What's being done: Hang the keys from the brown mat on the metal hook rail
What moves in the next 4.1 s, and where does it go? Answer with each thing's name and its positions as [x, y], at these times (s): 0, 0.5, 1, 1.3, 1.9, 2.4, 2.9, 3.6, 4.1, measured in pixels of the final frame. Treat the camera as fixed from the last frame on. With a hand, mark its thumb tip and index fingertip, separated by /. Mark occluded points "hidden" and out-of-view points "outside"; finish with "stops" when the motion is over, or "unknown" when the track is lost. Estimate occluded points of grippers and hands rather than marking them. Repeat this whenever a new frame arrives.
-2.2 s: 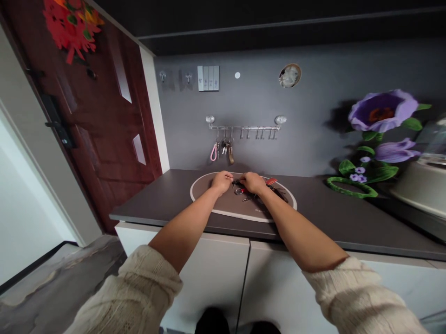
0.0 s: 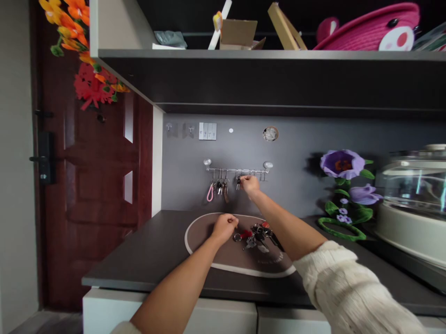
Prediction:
keys with red and silver fob: [245, 236] [245, 236] [245, 236] [245, 236] [245, 236] [245, 236] [244, 234] [239, 229] [238, 229]
left hand: [237, 220]/[238, 225] [236, 218]/[237, 222] [235, 218]/[236, 221] [235, 220]/[235, 222] [239, 230]/[238, 228] [240, 237]/[238, 236] [239, 231]/[236, 231] [237, 218]/[234, 218] [239, 219]/[235, 218]

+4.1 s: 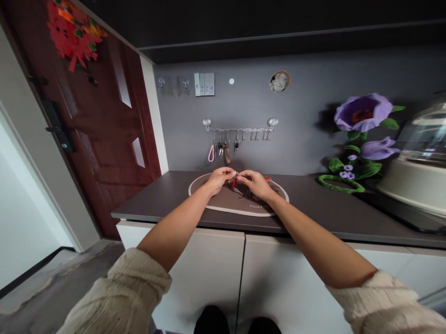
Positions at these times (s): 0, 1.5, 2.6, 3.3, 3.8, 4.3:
keys with red and silver fob: [235, 181] [249, 154] [245, 151] stops
left hand: [238, 173]/[235, 173] [237, 176]/[236, 180] [238, 176]/[237, 180] [239, 179]/[238, 180] [242, 185]/[241, 183] [244, 189]/[247, 185]
right hand: [239, 177]/[236, 178] [251, 144]/[250, 145] [246, 143]/[246, 144] [247, 149]/[246, 148] [250, 164]/[249, 162] [255, 179]/[251, 175]

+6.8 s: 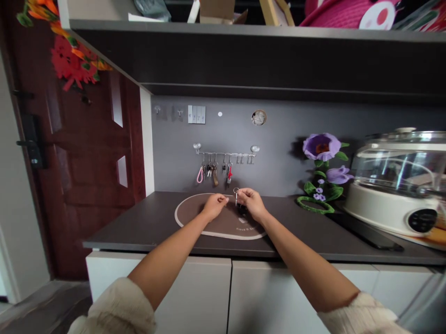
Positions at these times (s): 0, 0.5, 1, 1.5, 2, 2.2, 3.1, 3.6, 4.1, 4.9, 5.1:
silver keys on ring: [236, 196] [239, 169] stops
key bunch with brown strap: [256, 214] [256, 214] [256, 214] [256, 214] [256, 214] [256, 214] hidden hidden [244, 203] stops
left hand: [229, 198]/[228, 203] [230, 201]/[229, 206] [230, 201]/[229, 206] [230, 201]/[229, 206] [230, 204]/[230, 207] [230, 205]/[229, 208] [245, 209]/[245, 209] [244, 205]/[245, 208] [237, 195]/[240, 198] [240, 190]/[241, 191] [240, 191]/[242, 191]
right hand: [238, 191]/[238, 193] [241, 167]/[242, 166] [240, 165]/[240, 164] [240, 169]/[240, 168] [242, 175]/[242, 173] [244, 178]/[244, 176] [254, 196]/[252, 193] [253, 196]/[251, 193] [249, 196]/[248, 195] [246, 195]/[246, 195] [246, 195]/[244, 196]

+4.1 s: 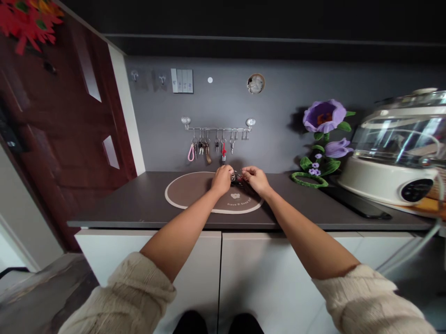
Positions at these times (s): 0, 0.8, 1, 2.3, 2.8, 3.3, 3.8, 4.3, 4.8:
key bunch with brown strap: [237, 179] [234, 178] [235, 178] [243, 163] [242, 151] [237, 151] stops
right hand: [243, 172]/[242, 171] [239, 171]/[239, 171] [239, 171]/[238, 172] [250, 144]/[249, 148] [246, 135]/[245, 137] [243, 136]/[240, 139] [242, 140]/[240, 142] [243, 143]/[241, 144] [244, 160]/[241, 161]

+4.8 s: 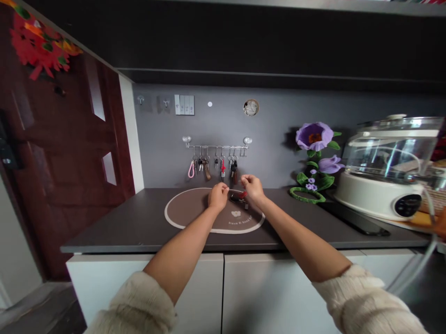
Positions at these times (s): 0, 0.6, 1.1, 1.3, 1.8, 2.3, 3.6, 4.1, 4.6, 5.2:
dark keys with small tag: [238, 199] [238, 199] [237, 200] [237, 197] [237, 194] [236, 194] [243, 166] stops
right hand: [242, 177]/[240, 178] [244, 194]/[242, 194] [245, 193]/[242, 192] [244, 193]/[241, 192] [238, 188]/[236, 188] [237, 186]/[237, 188] [245, 157]/[246, 159] [243, 157]/[244, 157] [243, 160]/[244, 159] [244, 163]/[245, 163]

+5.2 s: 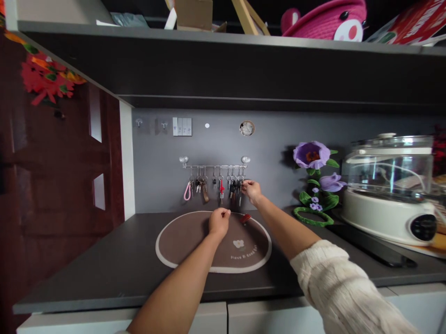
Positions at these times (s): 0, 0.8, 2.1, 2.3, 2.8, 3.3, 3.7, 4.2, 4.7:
key with red tag: [245, 218] [245, 218] [242, 219] [240, 219] [236, 216] [234, 216] [242, 203] [249, 186] [247, 180]
right hand: [242, 183]/[243, 183] [246, 204]/[245, 204] [239, 211]/[240, 213] [237, 210]/[238, 211] [235, 210]/[235, 211] [235, 212]/[237, 213] [243, 201]/[243, 202] [248, 181]/[249, 183] [247, 177]/[247, 175]

